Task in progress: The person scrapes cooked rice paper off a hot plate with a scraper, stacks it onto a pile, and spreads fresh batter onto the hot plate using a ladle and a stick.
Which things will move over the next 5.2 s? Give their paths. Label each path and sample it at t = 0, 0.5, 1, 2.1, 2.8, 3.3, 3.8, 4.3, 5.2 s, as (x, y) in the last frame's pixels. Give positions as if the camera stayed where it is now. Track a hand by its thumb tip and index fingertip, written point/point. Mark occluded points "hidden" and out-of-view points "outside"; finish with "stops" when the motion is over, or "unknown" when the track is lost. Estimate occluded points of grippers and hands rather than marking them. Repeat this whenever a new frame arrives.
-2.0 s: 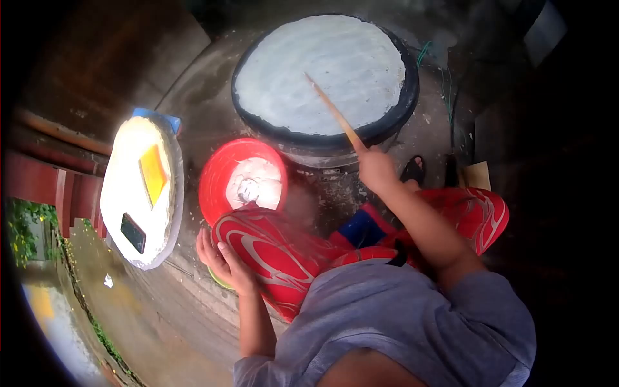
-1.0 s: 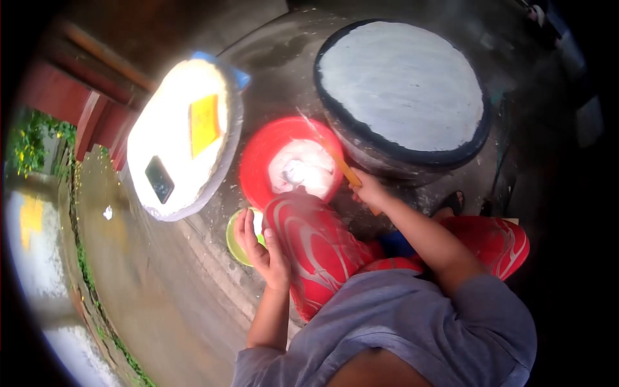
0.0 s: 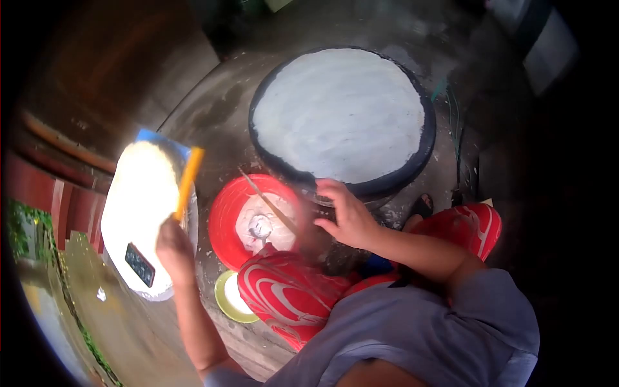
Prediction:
yellow scraper with metal blade: (189, 181) (406, 116) (416, 78) (240, 115) (345, 158) (427, 145) (385, 223) (362, 183) (351, 159)
round white rice paper sheet: (339, 115) (339, 115) (339, 115) (339, 115) (339, 115) (339, 115) (339, 115) (341, 109) (346, 97)
left hand: (174, 226)/(174, 217) (263, 243)/(245, 221) (254, 240)/(239, 229) (255, 240)/(236, 231) (239, 273)/(227, 264) (252, 262)/(238, 249) (325, 194)/(316, 174) (311, 175)/(310, 154) (326, 111)/(325, 107)
right hand: (321, 219)/(322, 191) (416, 113)/(425, 93) (427, 75)/(434, 62) (247, 101)/(228, 101) (371, 156)/(363, 142) (431, 146)/(440, 139) (396, 228)/(401, 211) (383, 189)/(374, 181) (363, 164)/(359, 160)

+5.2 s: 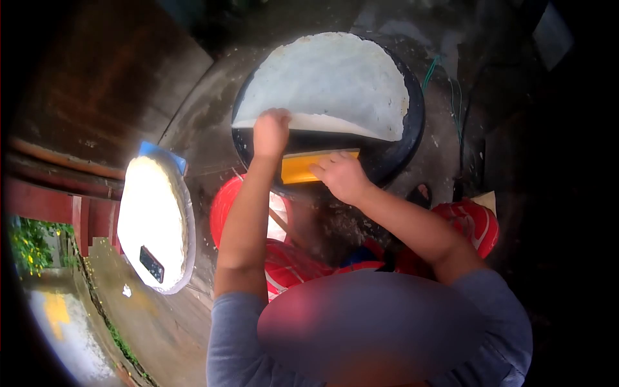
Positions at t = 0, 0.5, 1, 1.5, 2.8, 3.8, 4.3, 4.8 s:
yellow scraper with metal blade: (311, 166) (341, 200) (372, 188) (252, 112) (197, 247) (192, 232) (166, 220) (169, 219)
round white rice paper sheet: (323, 91) (315, 100) (315, 131) (214, 177) (154, 222) (159, 225) stops
black smartphone: (152, 264) (152, 264) (152, 264) (152, 264) hidden (161, 310) (150, 254) (150, 253)
left hand: (286, 118)/(286, 113) (269, 155)/(276, 142) (267, 190)/(264, 190) (130, 218)/(123, 217) (148, 286)/(146, 284) (165, 311)/(162, 320) (155, 264)/(142, 272) (151, 267)/(137, 274)
right hand: (324, 171)/(320, 167) (370, 208)/(360, 193) (399, 194)/(378, 178) (222, 65)/(209, 24) (165, 233)/(162, 234) (160, 220)/(162, 215) (159, 219)/(165, 216) (185, 224)/(184, 214)

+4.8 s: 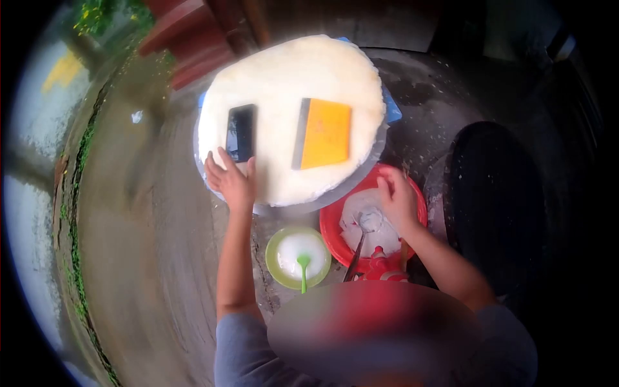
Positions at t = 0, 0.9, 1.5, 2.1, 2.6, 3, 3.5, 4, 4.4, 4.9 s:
long wooden spreading stick: (403, 250) (507, 270) (492, 254) (346, 289) (341, 278) (340, 276) (346, 281) (346, 283) (411, 280) (443, 295)
green plastic spoon: (304, 276) (304, 276) (304, 276) (300, 276) (295, 270) (304, 272) (291, 280) (300, 271) (315, 286) (315, 286)
metal ladle: (359, 248) (359, 248) (359, 248) (359, 248) (359, 248) (359, 248) (359, 248) (359, 248) (359, 248) (366, 235)
left hand: (249, 161)/(220, 149) (348, 300)/(360, 303) (361, 290)/(362, 289) (303, 293)/(296, 290) (296, 286)/(299, 290) (305, 293)/(306, 294) (291, 298)/(289, 299) (300, 288)/(302, 293) (342, 275)/(343, 275) (364, 250)/(360, 249)
right hand: (380, 183)/(385, 172) (501, 273)/(510, 263) (489, 288)/(486, 286) (370, 280)/(367, 275) (358, 272)/(355, 263) (354, 267)/(347, 265) (357, 274)/(354, 270) (362, 276)/(362, 274) (446, 281)/(437, 269) (461, 317)/(459, 309)

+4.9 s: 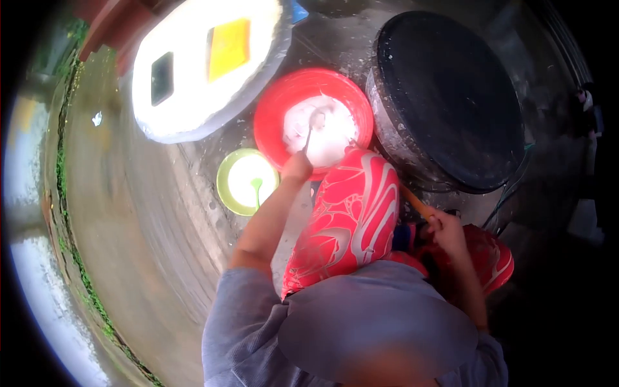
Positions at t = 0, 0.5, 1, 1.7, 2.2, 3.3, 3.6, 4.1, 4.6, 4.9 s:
long wooden spreading stick: (404, 192) (409, 188) (407, 183) (405, 182) (405, 185) (417, 177) (426, 175) (462, 147) (457, 125) (456, 117)
metal ladle: (308, 142) (315, 118) (307, 145) (301, 137) (303, 163) (287, 140) (295, 105) (403, 36) (401, 82) (395, 65)
left hand: (304, 156)/(302, 157) (312, 135)/(310, 137) (292, 166)/(290, 163) (299, 150)/(296, 155) (310, 176)/(307, 176) (259, 177)/(277, 184) (262, 153)/(285, 160) (388, 50)/(402, 61) (398, 86)/(404, 87) (392, 93)/(391, 86)
right hand: (434, 217)/(429, 207) (432, 216)/(427, 202) (432, 214)/(427, 198) (429, 210)/(425, 199) (428, 211)/(425, 202) (439, 215)/(433, 209) (446, 220)/(443, 213) (468, 198)/(474, 181) (463, 154)/(467, 133) (464, 149)/(466, 129)

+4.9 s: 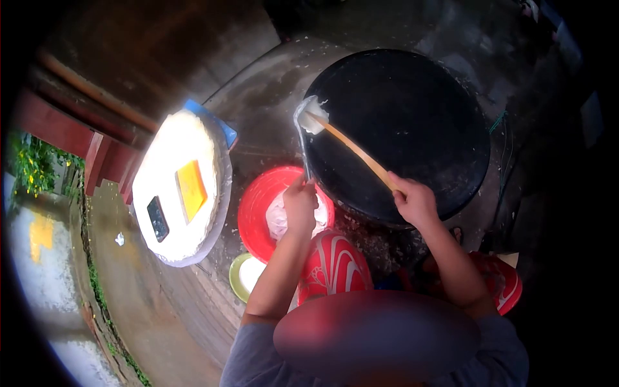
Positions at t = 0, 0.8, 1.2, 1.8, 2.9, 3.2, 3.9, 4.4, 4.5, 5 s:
long wooden spreading stick: (377, 168) (379, 151) (371, 128) (370, 128) (399, 96) (413, 98) (432, 104) (406, 118) (435, 105) (461, 119)
metal ladle: (305, 155) (300, 93) (288, 84) (275, 212) (280, 228) (284, 228) stops
left hand: (311, 182)/(311, 174) (293, 107)/(306, 98) (281, 117)/(296, 98) (269, 241)/(279, 227) (276, 247)/(281, 240) (277, 245)/(282, 238) (278, 242)/(283, 238) (281, 240)/(284, 236) (280, 239)/(283, 236) (273, 235)/(273, 234)
right hand: (398, 193)/(392, 173) (408, 171)/(393, 154) (393, 147)/(382, 130) (390, 146)/(381, 130) (407, 114)/(406, 98) (416, 121)/(416, 102) (434, 125)/(438, 105) (414, 144)/(419, 120) (437, 128)/(440, 110) (465, 141)/(468, 126)

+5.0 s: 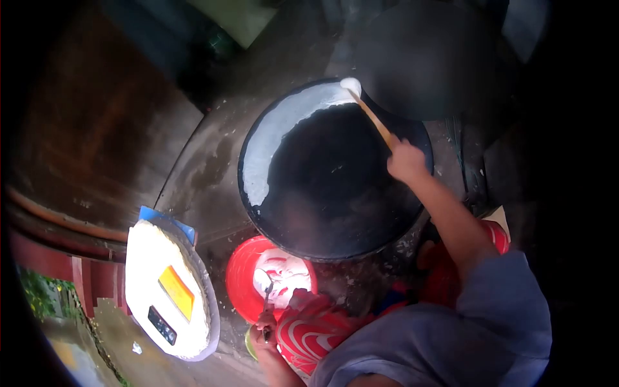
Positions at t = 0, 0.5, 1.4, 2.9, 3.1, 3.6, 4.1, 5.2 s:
long wooden spreading stick: (385, 134) (395, 118) (381, 131) (341, 187) (332, 192) (348, 229) (295, 258) (316, 273)
metal ladle: (266, 301) (252, 302) (263, 302) (262, 309) (260, 308) (263, 322) (256, 321) (258, 326)
left hand: (261, 314)/(260, 313) (247, 312)/(243, 313) (263, 311)/(263, 308) (259, 313)/(265, 310) (262, 315)/(265, 312) (261, 321)/(266, 317) (256, 325)/(264, 323) (257, 329)/(267, 327)
right hand: (397, 152)/(395, 136) (404, 124)/(395, 117) (391, 143)/(384, 134) (353, 188)/(343, 186) (345, 194)/(337, 189) (366, 234)/(356, 227) (306, 270)/(297, 250) (319, 294)/(320, 267)

